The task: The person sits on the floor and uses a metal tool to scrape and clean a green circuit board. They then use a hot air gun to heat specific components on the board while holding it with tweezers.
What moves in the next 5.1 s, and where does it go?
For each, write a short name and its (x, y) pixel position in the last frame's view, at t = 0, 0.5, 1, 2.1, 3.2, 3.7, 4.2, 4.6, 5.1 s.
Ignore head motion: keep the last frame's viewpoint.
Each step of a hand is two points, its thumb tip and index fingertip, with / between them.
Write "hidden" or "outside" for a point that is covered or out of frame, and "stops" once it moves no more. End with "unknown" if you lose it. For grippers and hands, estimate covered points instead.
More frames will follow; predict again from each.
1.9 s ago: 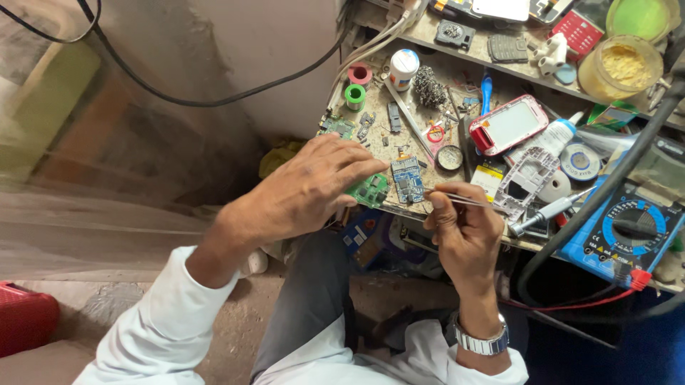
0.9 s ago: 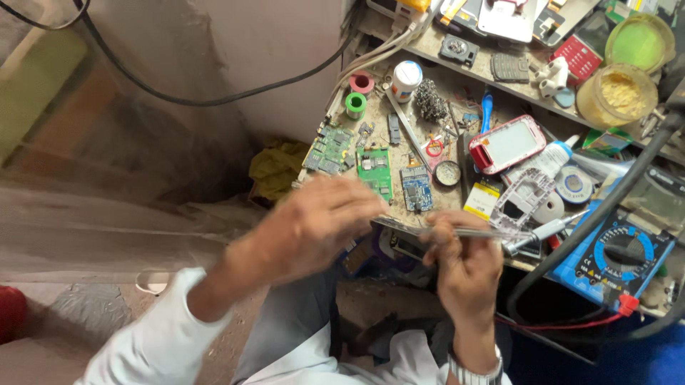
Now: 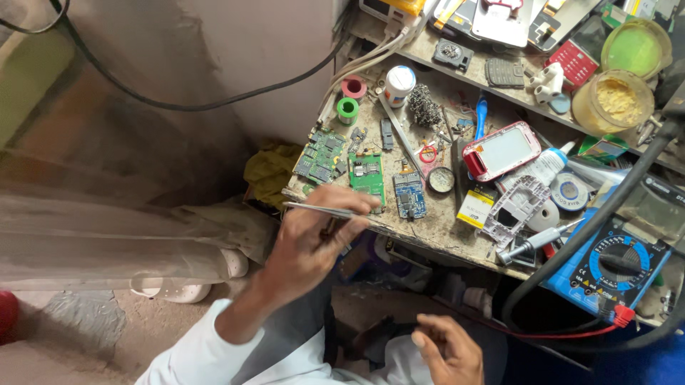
metal tweezers: (326, 211) (354, 210) (360, 211) (359, 210) (359, 209) (359, 210) (358, 208) (356, 210) (350, 223)
left hand: (365, 225)/(365, 211) (383, 217)/(377, 204) (385, 218)/(381, 204) (384, 216)/(378, 204) (383, 215)/(379, 203) (384, 217)/(378, 203) (384, 217)/(377, 203) (379, 215)/(374, 201) (375, 225)/(372, 209)
right hand: (416, 337)/(419, 321) (452, 342)/(461, 339) (451, 339)/(460, 337) (453, 336)/(460, 336) (453, 336)/(459, 336) (454, 334)/(459, 335) (455, 336)/(459, 338) (454, 340)/(459, 342) (460, 351)/(467, 354)

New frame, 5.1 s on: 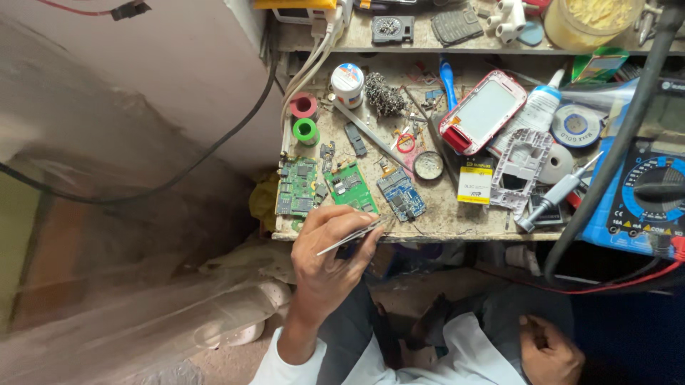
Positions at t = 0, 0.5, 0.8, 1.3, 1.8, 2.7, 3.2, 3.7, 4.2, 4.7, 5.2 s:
metal tweezers: (352, 237) (357, 238) (361, 235) (359, 234) (359, 235) (301, 336) (311, 310) (392, 370) (395, 374) stops
small blue circuit board: (400, 196) (400, 196) (400, 196) (400, 196) (400, 196) (400, 196) (413, 261) outside stops
left hand: (380, 228)/(367, 217) (387, 230)/(373, 218) (388, 229)/(374, 216) (385, 228)/(373, 216) (388, 230)/(373, 215) (318, 330)/(324, 320) (322, 307)/(344, 305) outside stops
right hand: (523, 310)/(531, 311) (523, 309)/(531, 308) (524, 307)/(532, 306) (522, 307)/(531, 305) (522, 308)/(530, 310) (401, 206)/(429, 190) (434, 252)/(440, 246) outside outside stops

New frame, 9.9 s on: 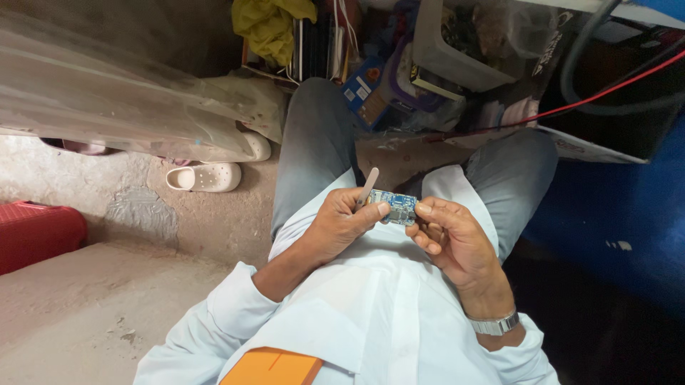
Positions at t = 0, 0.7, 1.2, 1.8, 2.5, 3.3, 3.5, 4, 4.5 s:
right hand: (428, 204)/(420, 214) (428, 204)/(422, 214) (428, 204)/(421, 215) (430, 204)/(423, 215) (420, 208)/(415, 210) (414, 214)/(409, 206) stops

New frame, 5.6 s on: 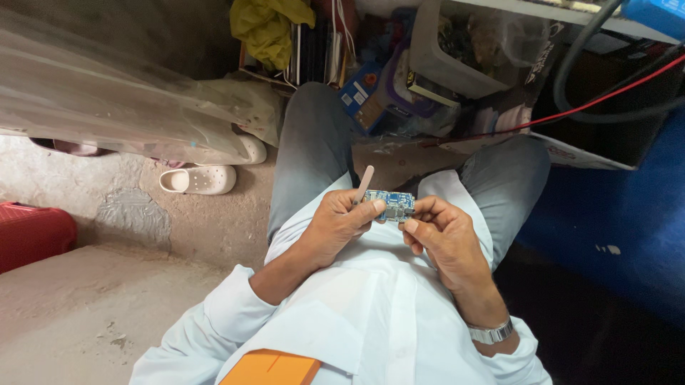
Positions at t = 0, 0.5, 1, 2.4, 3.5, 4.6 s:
metal tweezers: (363, 186) (363, 186) (363, 186) (361, 186) (327, 98) (348, 20)
small blue circuit board: (389, 205) (389, 205) (389, 205) (386, 205) (458, 32) outside
left hand: (379, 204)/(382, 218) (380, 204)/(382, 218) (379, 204)/(381, 218) (379, 203)/(379, 218) (342, 97)/(365, 109) (377, 20)/outside
right hand: (410, 220)/(407, 214) (409, 221)/(407, 215) (408, 221)/(407, 216) (406, 223)/(407, 215) (462, 78)/(494, 34) (447, 4)/outside

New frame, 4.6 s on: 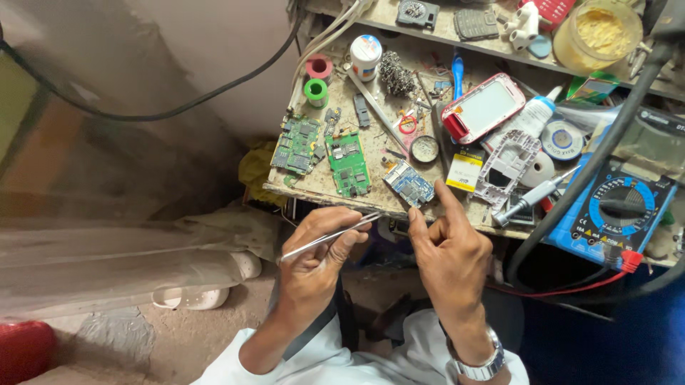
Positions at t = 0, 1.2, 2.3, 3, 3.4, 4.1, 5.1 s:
metal tweezers: (330, 236) (369, 220) (369, 221) (363, 221) (367, 222) stops
left hand: (353, 236)/(358, 216) (393, 217)/(389, 201) (392, 218)/(391, 203) stops
right hand: (413, 212)/(440, 180) (439, 306)/(445, 294) (436, 302)/(443, 290) stops

